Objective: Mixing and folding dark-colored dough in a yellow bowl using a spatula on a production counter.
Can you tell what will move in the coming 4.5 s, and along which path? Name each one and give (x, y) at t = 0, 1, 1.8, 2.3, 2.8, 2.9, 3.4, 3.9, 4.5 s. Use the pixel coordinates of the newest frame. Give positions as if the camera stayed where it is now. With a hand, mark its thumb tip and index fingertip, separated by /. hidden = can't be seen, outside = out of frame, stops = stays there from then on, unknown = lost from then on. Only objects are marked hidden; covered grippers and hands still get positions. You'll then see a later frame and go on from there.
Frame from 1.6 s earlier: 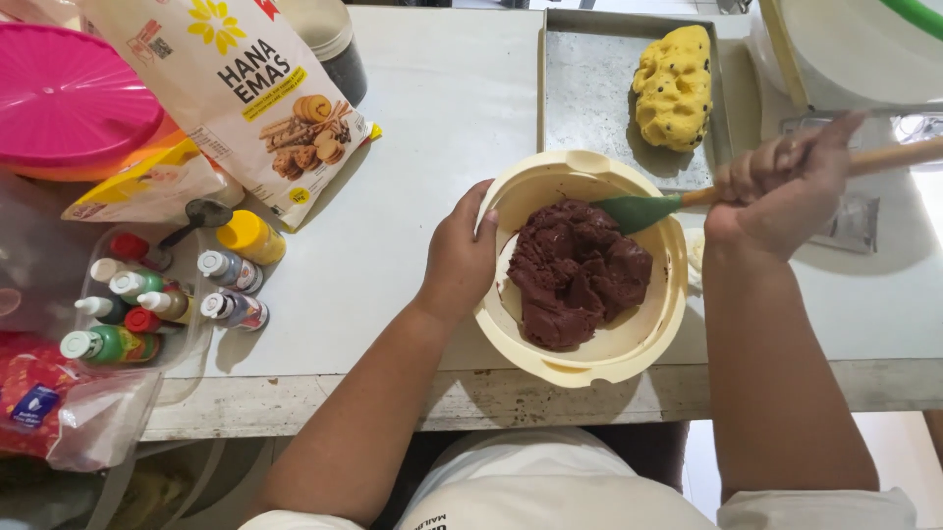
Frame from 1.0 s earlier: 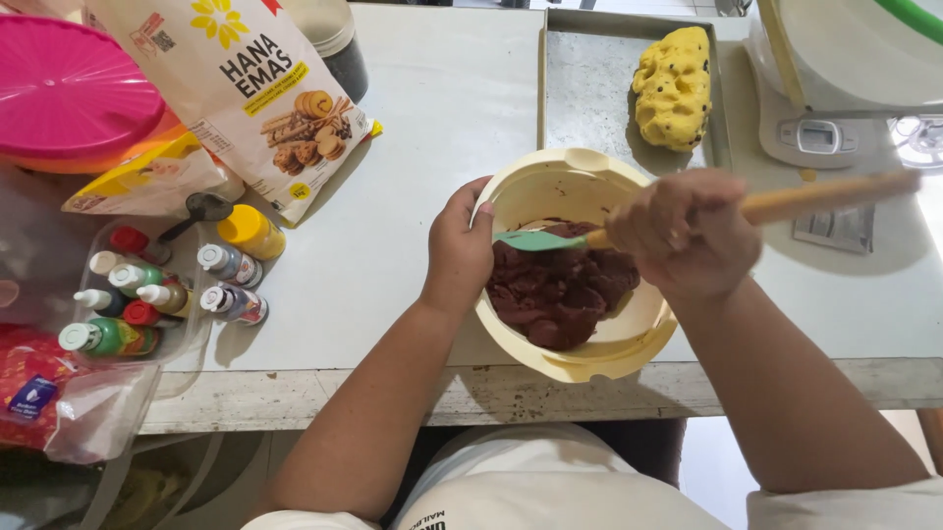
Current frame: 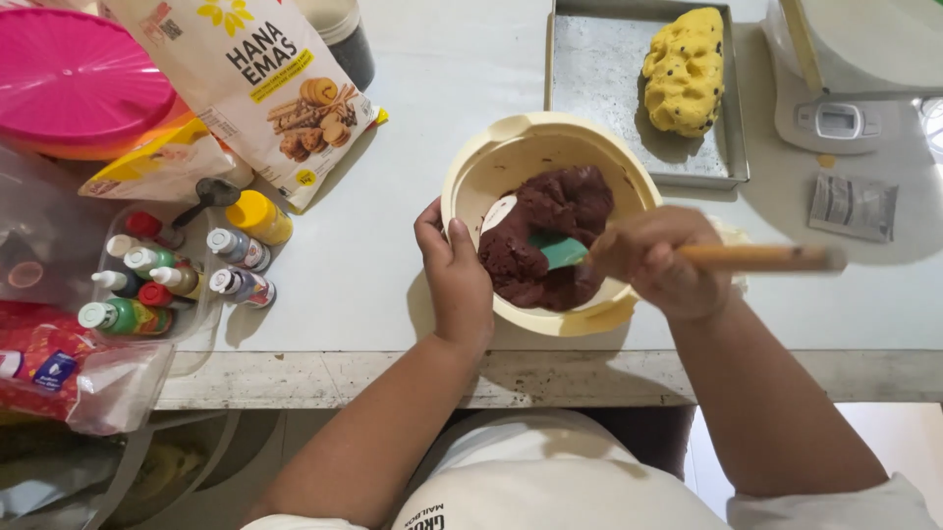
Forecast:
green spatula with wooden handle: (589, 256) (625, 149) (637, 300) (565, 267) (710, 218) (705, 192) (577, 163) (559, 161) (600, 141)
dark brown dough: (545, 236) (545, 240) (547, 244) (529, 237) (540, 254) stops
left hand: (452, 227)/(445, 202) (467, 170)/(471, 145) (465, 171)/(470, 146) (463, 170)/(466, 147) (464, 169)/(469, 147) (465, 169)/(470, 146) (464, 168)/(469, 145) (453, 157)/(471, 146) (453, 156)/(471, 147)
right hand: (666, 257)/(645, 294) (752, 46)/(710, 105) (771, 341)/(750, 357) (607, 309)/(610, 327) (900, 217)/(860, 253) (851, 178)/(831, 216) (696, 83)/(650, 147) (685, 83)/(630, 149) (730, 78)/(675, 132)

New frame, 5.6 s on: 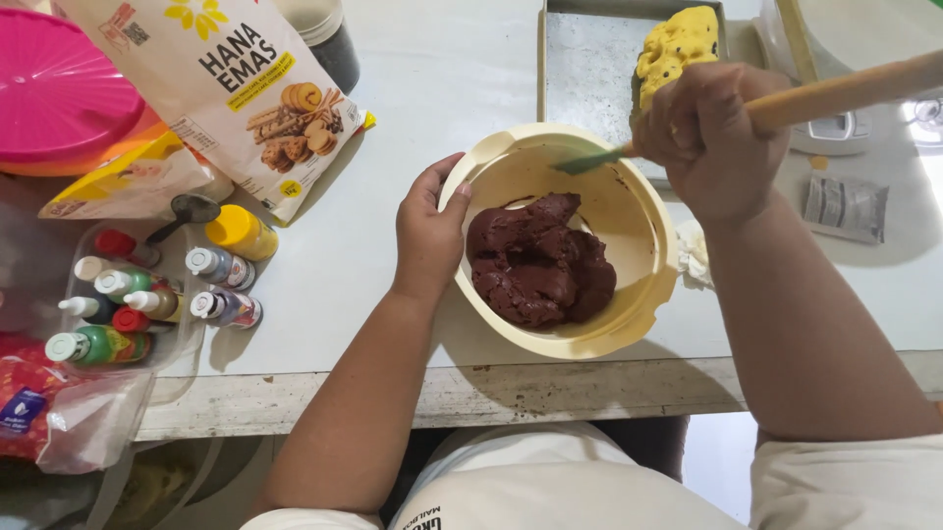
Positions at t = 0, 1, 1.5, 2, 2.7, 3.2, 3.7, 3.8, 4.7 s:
pale yellow mixing bowl: (558, 240) (559, 239) (560, 240) (560, 239) (543, 228) (572, 251) (574, 253) (571, 253) (583, 269)
green spatula with wooden handle: (626, 150) (635, 158) (625, 214) (634, 314) (584, 236) (748, 196) (662, 173) (626, 174) (682, 344)
dark brown dough: (538, 264) (540, 263) (539, 272) (541, 269) (535, 260) (581, 272) (578, 273) (575, 275) (581, 295)
left hand: (465, 186)/(463, 157) (465, 186)/(463, 157) (462, 184)/(462, 157) (463, 183)/(464, 156) (444, 198)/(434, 165) (460, 280)/(416, 240) (471, 214)/(475, 176) (471, 213)/(473, 174) (481, 225)/(480, 183)
right hand: (725, 79)/(693, 140) (744, 76)/(694, 132) (806, 127)/(737, 208) (744, 316)/(737, 361) (635, 115)/(635, 197) (919, 128)/(898, 192) (779, 59)/(746, 125) (730, 57)/(707, 130) (777, 345)/(821, 374)

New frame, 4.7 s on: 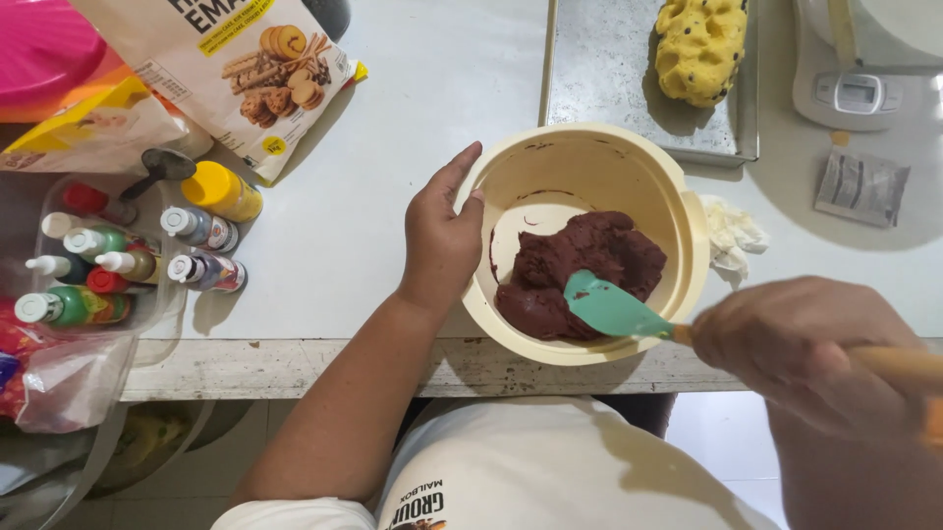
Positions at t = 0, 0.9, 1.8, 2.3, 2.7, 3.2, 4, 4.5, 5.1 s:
pale yellow mixing bowl: (582, 244) (560, 219) (568, 215) (563, 215) (563, 216) (562, 223) (594, 238) (587, 235) (570, 229)
green spatula with wooden handle: (682, 334) (752, 203) (578, 207) (632, 315) (557, 271) (702, 279) (792, 286) (710, 168) (654, 275)
dark brown dough: (579, 274) (566, 240) (544, 250) (552, 238) (540, 227) (547, 239) (587, 251) (574, 242) (556, 257)
left hand: (476, 194)/(477, 147) (476, 220)/(431, 169) (465, 155)/(474, 123) (467, 154)/(476, 124) (462, 153)/(473, 127) (454, 178)/(459, 153) (506, 173)/(505, 123) (504, 172)/(500, 132) (483, 168)/(479, 137)
right hand: (785, 342)/(828, 373) outside/(938, 218) (676, 169)/(674, 221) (707, 350)/(734, 374) (550, 276)/(586, 319) (905, 306)/(841, 341) outside/(913, 372) (840, 73)/(813, 138) (757, 310)/(755, 347)

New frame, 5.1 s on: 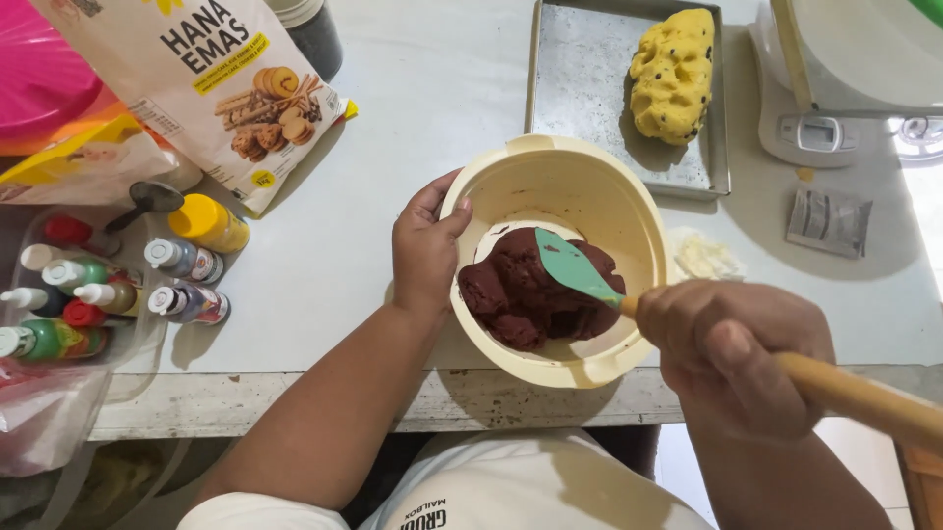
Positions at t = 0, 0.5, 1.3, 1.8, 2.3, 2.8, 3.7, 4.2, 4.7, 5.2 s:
pale yellow mixing bowl: (553, 261) (558, 258) (542, 293) (543, 293) (539, 294) (542, 294) (546, 268) (539, 280) (529, 269) (534, 247)
green spatula with wooden handle: (629, 306) (618, 350) (559, 329) (598, 327) (697, 318) (684, 300) (638, 361) (722, 349) (645, 235) (598, 178)
dark brown dough: (538, 289) (540, 300) (508, 314) (513, 312) (518, 311) (522, 313) (510, 275) (504, 280) (503, 268) (497, 243)
left hand: (468, 201)/(465, 172) (470, 200)/(467, 170) (487, 206)/(486, 173) (487, 201)/(492, 174) (481, 198)/(486, 175) (465, 309)/(422, 251) (476, 180)/(477, 191) (457, 219)/(432, 178) (436, 241)/(426, 202) (448, 187)/(447, 153)
right hand: (726, 341)/(729, 377) (674, 392)/(703, 421) (609, 306)/(582, 371) (687, 309)/(685, 362) (877, 338)/(839, 372) (834, 315)/(795, 366) (704, 380)/(696, 421) (941, 376)/(863, 418) (769, 184)/(737, 242) (699, 94)/(677, 157)

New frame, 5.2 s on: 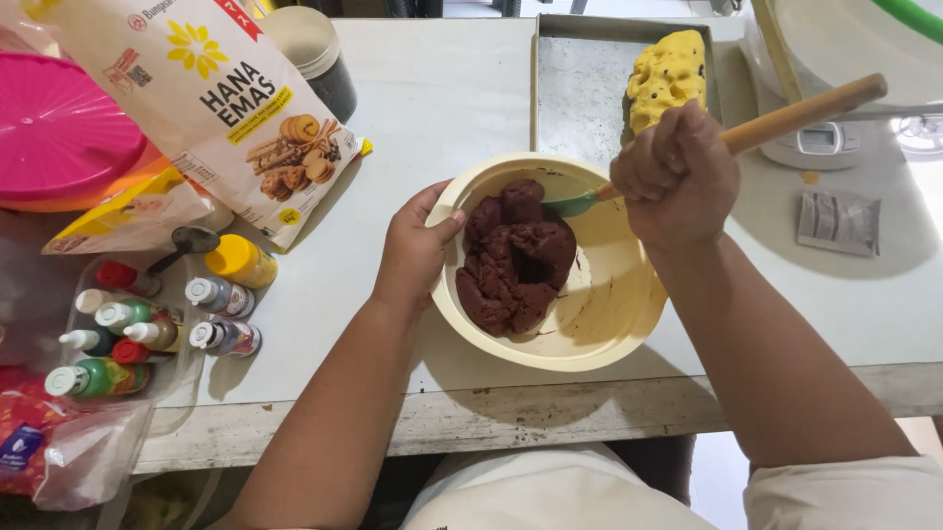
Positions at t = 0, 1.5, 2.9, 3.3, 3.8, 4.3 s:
pale yellow mixing bowl: (548, 262) (545, 264) (543, 261) (536, 264) (560, 292) (553, 285)
green spatula with wooden handle: (606, 193) (710, 235) (578, 300) (548, 260) (683, 262) (620, 189)
dark brown dough: (514, 259) (509, 274) (509, 284) (512, 283) (525, 308) (521, 289)
left hand: (463, 211)/(461, 179) (458, 214)/(456, 187) (450, 204)/(453, 187) (442, 233)/(418, 208) (465, 254)/(460, 214) (485, 187)/(497, 178)
right hand: (693, 110)/(678, 168) (795, 261)/(841, 261) (608, 348)/(652, 358) (563, 218)/(593, 267) (826, 206)/(817, 259) (695, 94)/(694, 153)

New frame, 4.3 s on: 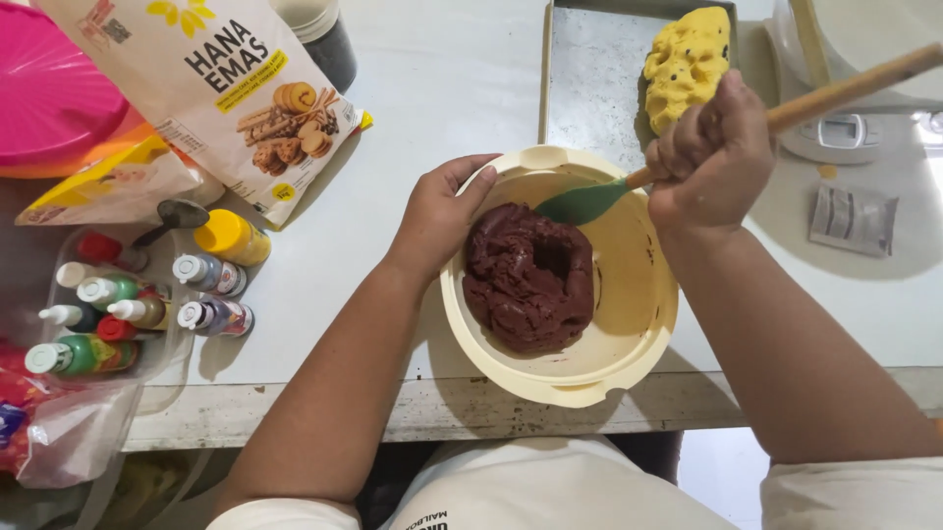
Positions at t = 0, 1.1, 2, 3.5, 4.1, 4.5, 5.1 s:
pale yellow mixing bowl: (560, 275) (558, 296) (552, 257) (560, 265) stops
green spatula with wooden handle: (638, 178) (628, 369) (584, 302) (547, 238) (645, 339) (576, 281) (721, 233)
dark brown dough: (528, 278) (532, 329) (524, 272) (526, 278) (544, 289) (528, 278) (542, 280)
left hand: (494, 169)/(505, 160) (500, 182)/(513, 179) (451, 152)/(469, 166) (484, 196)/(490, 172) (486, 199)/(491, 173) (483, 199)/(488, 173) (479, 247)/(444, 199)
right hand: (728, 77)/(721, 143) (693, 494)/(726, 458) (588, 336)/(611, 374) (614, 229)/(656, 253) (710, 410)/(741, 412) (587, 305)/(629, 333) (893, 190)/(874, 239)

